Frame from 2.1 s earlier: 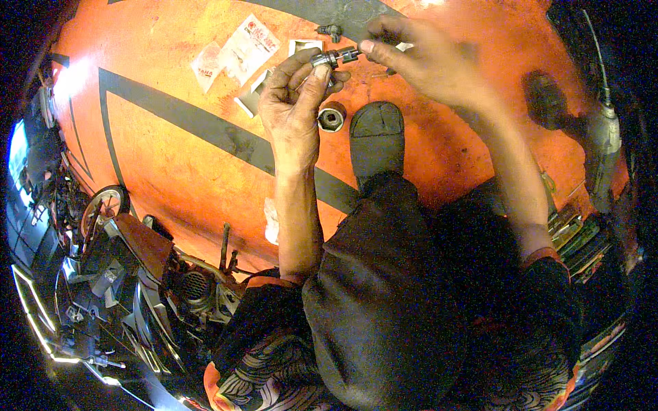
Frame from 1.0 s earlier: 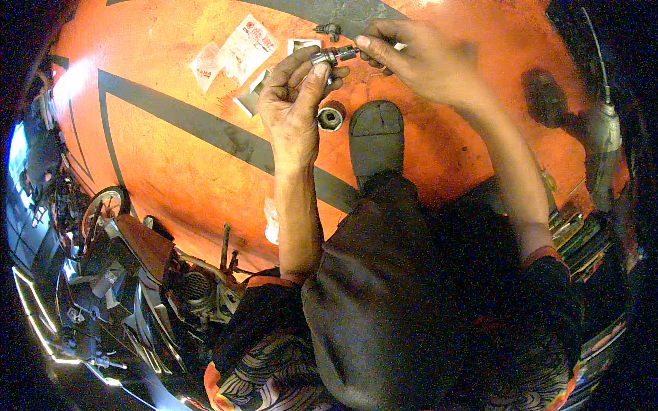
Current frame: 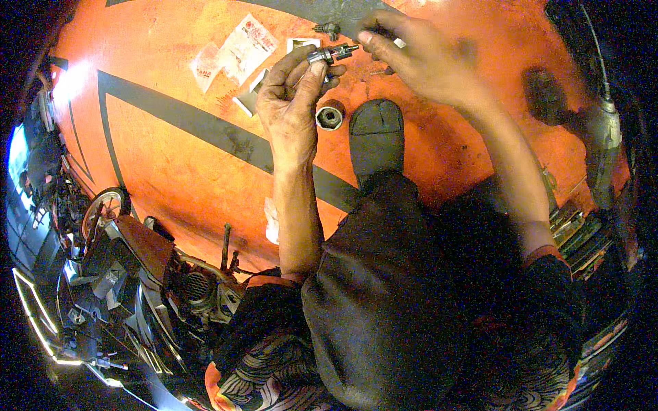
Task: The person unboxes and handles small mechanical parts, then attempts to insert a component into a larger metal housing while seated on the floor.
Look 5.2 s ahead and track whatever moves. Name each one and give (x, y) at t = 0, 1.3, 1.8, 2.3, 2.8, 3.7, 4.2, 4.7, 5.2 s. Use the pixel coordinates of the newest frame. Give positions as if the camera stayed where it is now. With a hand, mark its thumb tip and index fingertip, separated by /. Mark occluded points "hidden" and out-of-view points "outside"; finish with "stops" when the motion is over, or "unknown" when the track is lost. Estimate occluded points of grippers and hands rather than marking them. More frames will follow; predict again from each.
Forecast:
black idle air control valve: (327, 55) (329, 55) (321, 54) (325, 53) (339, 49) (346, 49) (371, 65) (397, 33) (394, 22)
small metal coil spring: hidden hidden hidden (371, 44) (368, 26) (360, 28) (395, 59) (396, 40) (397, 20)
left hand: (317, 63)/(311, 48) (321, 62)/(315, 48) (309, 63)/(312, 47) (300, 58)/(321, 42) (318, 55)/(333, 40) (324, 51)/(348, 37) (346, 50)/(375, 43) (278, 95)/(280, 91) outside
right hand: (360, 38)/(365, 40) (357, 42)/(371, 54) (374, 60)/(376, 48) (371, 52)/(373, 45) (370, 37)/(368, 23) (368, 63)/(357, 22) (388, 75)/(367, 46) (409, 40)/(397, 17) (399, 38)/(384, 11)

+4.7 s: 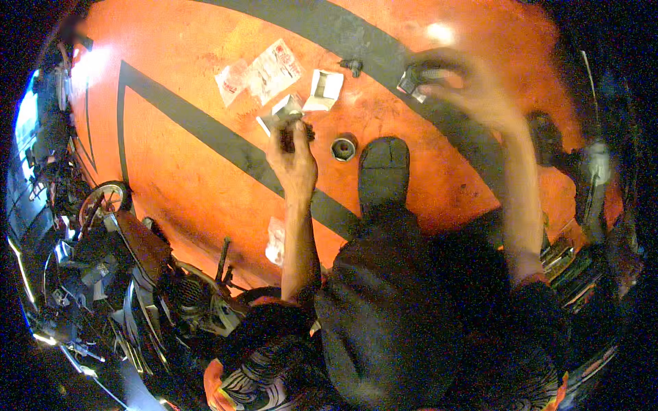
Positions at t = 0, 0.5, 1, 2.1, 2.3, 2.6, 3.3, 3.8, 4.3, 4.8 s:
black idle air control valve: (413, 80) (412, 71) (450, 79) (445, 90) (448, 89) (452, 98) (447, 106) (445, 104) (445, 109) (437, 109)
small metal coil spring: (412, 87) (415, 69) (446, 74) (446, 85) (448, 85) (445, 94) (427, 98) (416, 96) (402, 100) (389, 105)
metal throttle body housing: hidden outside outside (305, 62) (305, 63) (315, 84) (316, 88) (342, 72) (342, 89) (336, 81)
left hand: (299, 123)/(301, 119) (335, 5)/outside outside (235, 69)/(305, 26) (240, 75)/(296, 21) (270, 110)/(315, 23) (256, 88)/(325, 52) (266, 65)/(322, 42) (286, 86)/(333, 56) (306, 98)/(316, 50)
right hand: (423, 88)/(415, 65) (415, 86)/(405, 59) (450, 94)/(445, 68) (438, 109)/(432, 76) (439, 109)/(431, 76) (441, 122)/(433, 81) (436, 128)/(429, 88) stops

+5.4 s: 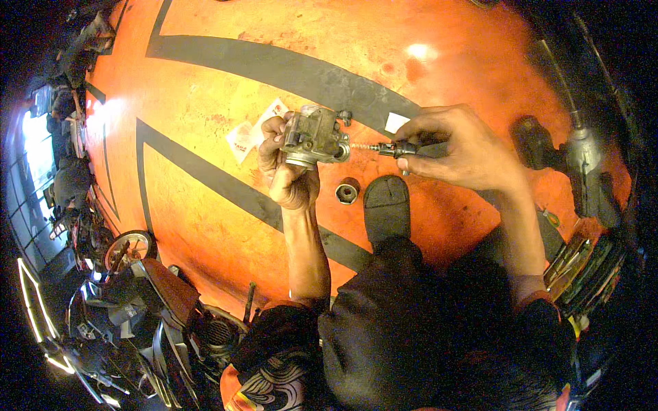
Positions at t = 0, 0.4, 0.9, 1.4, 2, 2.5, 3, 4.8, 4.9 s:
black idle air control valve: (402, 150) (397, 154) (395, 156) (396, 159) (396, 157) (395, 156) (386, 155) (376, 148) (375, 148)
metal throttle body housing: (314, 136) (321, 133) (330, 134) (338, 134) (337, 134) (346, 134) (352, 134) (358, 138) (358, 139)
left hand: (300, 170)/(277, 139) (296, 162)/(293, 144) (308, 165)/(304, 150) (313, 163)/(313, 147) (316, 161)/(310, 144) (322, 161)/(321, 145) (328, 161)/(326, 142) (332, 130)/(358, 110) (332, 131)/(359, 111)
right hand: (409, 162)/(407, 145) (404, 165)/(405, 152) (397, 170)/(402, 153) (398, 172)/(407, 157) (396, 172)/(405, 154) (395, 169)/(402, 153) (386, 159)/(392, 145) (400, 160)/(383, 132) (400, 160)/(382, 133)

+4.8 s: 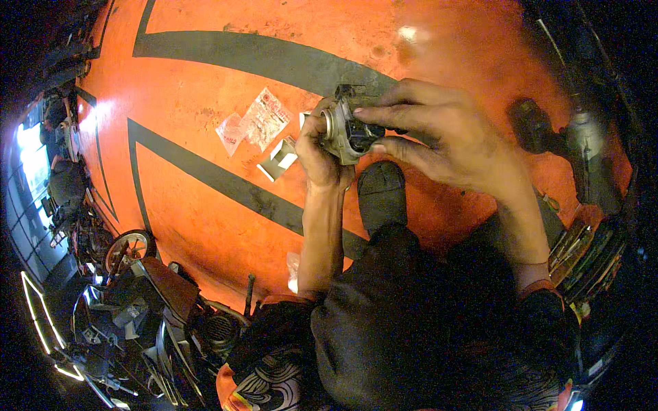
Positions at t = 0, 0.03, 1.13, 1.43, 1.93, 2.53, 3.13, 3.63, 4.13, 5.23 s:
black idle air control valve: (363, 134) (362, 134) (369, 143) (364, 146) (366, 158) (360, 162) (361, 159) (364, 154) (366, 147) (369, 145)
metal throttle body housing: (347, 124) (346, 125) (355, 132) (354, 135) (356, 148) (353, 151) (349, 146) (351, 147) (350, 144) (339, 132)
left hand: (319, 118)/(346, 95) (319, 118)/(346, 96) (334, 121)/(354, 105) (335, 121)/(357, 112) (332, 119)/(356, 124) (336, 133)/(361, 124) (325, 126)/(349, 126) (328, 126)/(361, 119) (328, 122)/(360, 115) (304, 131)/(327, 99)
right hand: (389, 145)/(370, 117) (389, 146)/(369, 117) (395, 159)/(381, 132) (392, 155)/(382, 140) (399, 168)/(379, 144) (391, 175)/(378, 155) (388, 167)/(370, 147) (395, 156)/(374, 136) (399, 152)/(383, 131) (395, 157)/(380, 129)

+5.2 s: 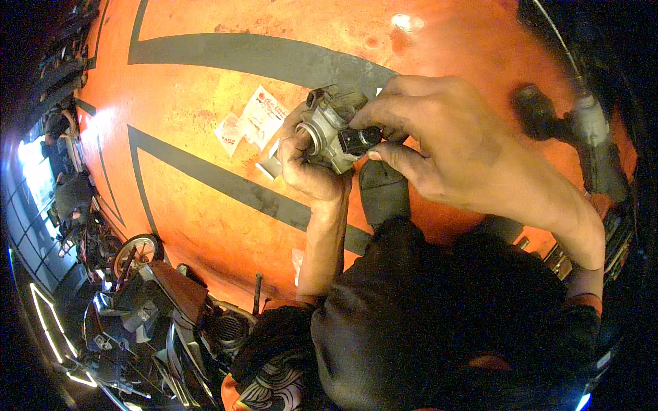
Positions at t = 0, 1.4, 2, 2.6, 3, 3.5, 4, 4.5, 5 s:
black idle air control valve: (360, 140) (361, 196) (371, 239) (373, 238) (379, 232) (390, 231) (394, 232) (395, 229) (400, 233)
metal throttle body housing: (331, 127) (356, 188) (373, 234) (377, 232) (382, 232) (391, 230) (394, 229) stops
left hand: (295, 129)/(317, 94) (326, 157)/(360, 141) (373, 191)/(395, 193) (384, 188)/(405, 193) (378, 191)/(396, 196) (380, 191)/(398, 196) (384, 192)/(402, 198) stops
right hand: (389, 151)/(370, 122) (393, 204)/(348, 171) (398, 254)/(356, 217) (403, 240)/(361, 215) (410, 240)/(364, 210) (421, 246)/(378, 210) (425, 241)/(381, 213) (424, 243)/(386, 210) (427, 247)/(388, 217)

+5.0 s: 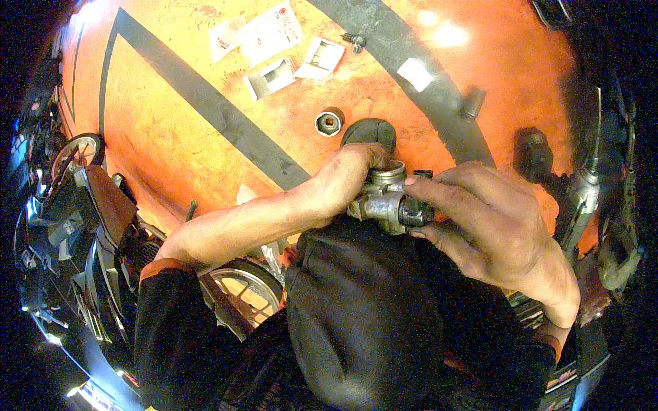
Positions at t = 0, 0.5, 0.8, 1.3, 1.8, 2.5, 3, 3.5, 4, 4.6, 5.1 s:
black idle air control valve: (414, 208) (415, 206) (415, 209) (412, 212) (411, 217) (414, 223) (413, 206) (402, 196) (412, 201) (406, 199) (402, 202)
metal throttle body housing: (380, 200) (379, 199) (381, 201) (378, 201) (379, 202) (379, 207) (377, 194) (364, 190) (360, 193) stops
left hand: (380, 154)/(399, 168) (379, 155)/(396, 170) (382, 155)/(399, 171) (375, 159)/(388, 174) (374, 160)/(388, 173) (383, 165)/(392, 177) (379, 206)/(387, 162) (368, 198)/(378, 141) (356, 198)/(364, 152) stops
right hand: (430, 232)/(416, 187) (431, 230)/(412, 187) (436, 232)/(416, 191) (430, 234)/(413, 189) (428, 235)/(413, 198) (430, 237)/(416, 199) (421, 230)/(415, 185) (409, 220)/(413, 161) (424, 221)/(424, 165) (413, 222)/(417, 165) (407, 226)/(414, 170)

